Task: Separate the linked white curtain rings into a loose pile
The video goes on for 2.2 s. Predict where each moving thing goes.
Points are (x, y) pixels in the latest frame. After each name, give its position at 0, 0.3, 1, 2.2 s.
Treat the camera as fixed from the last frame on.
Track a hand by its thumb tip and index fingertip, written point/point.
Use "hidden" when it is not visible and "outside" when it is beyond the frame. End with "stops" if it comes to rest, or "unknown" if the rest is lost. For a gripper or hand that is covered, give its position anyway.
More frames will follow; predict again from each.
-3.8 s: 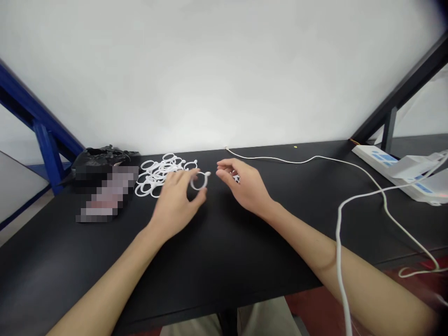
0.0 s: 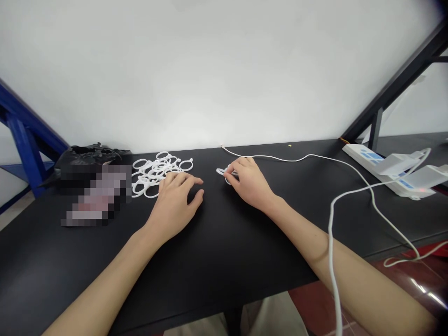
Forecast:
white curtain ring: (223, 173) (207, 183) (192, 185) (198, 185)
white curtain ring: (230, 178) (216, 188) (201, 202) (217, 193)
left hand: (202, 190)/(203, 185) (202, 186)/(202, 166) (190, 183)/(196, 182) (198, 181)/(196, 164)
right hand: (226, 173)/(227, 176) (215, 175)/(216, 181) (198, 215)/(202, 196) (211, 182)/(205, 179)

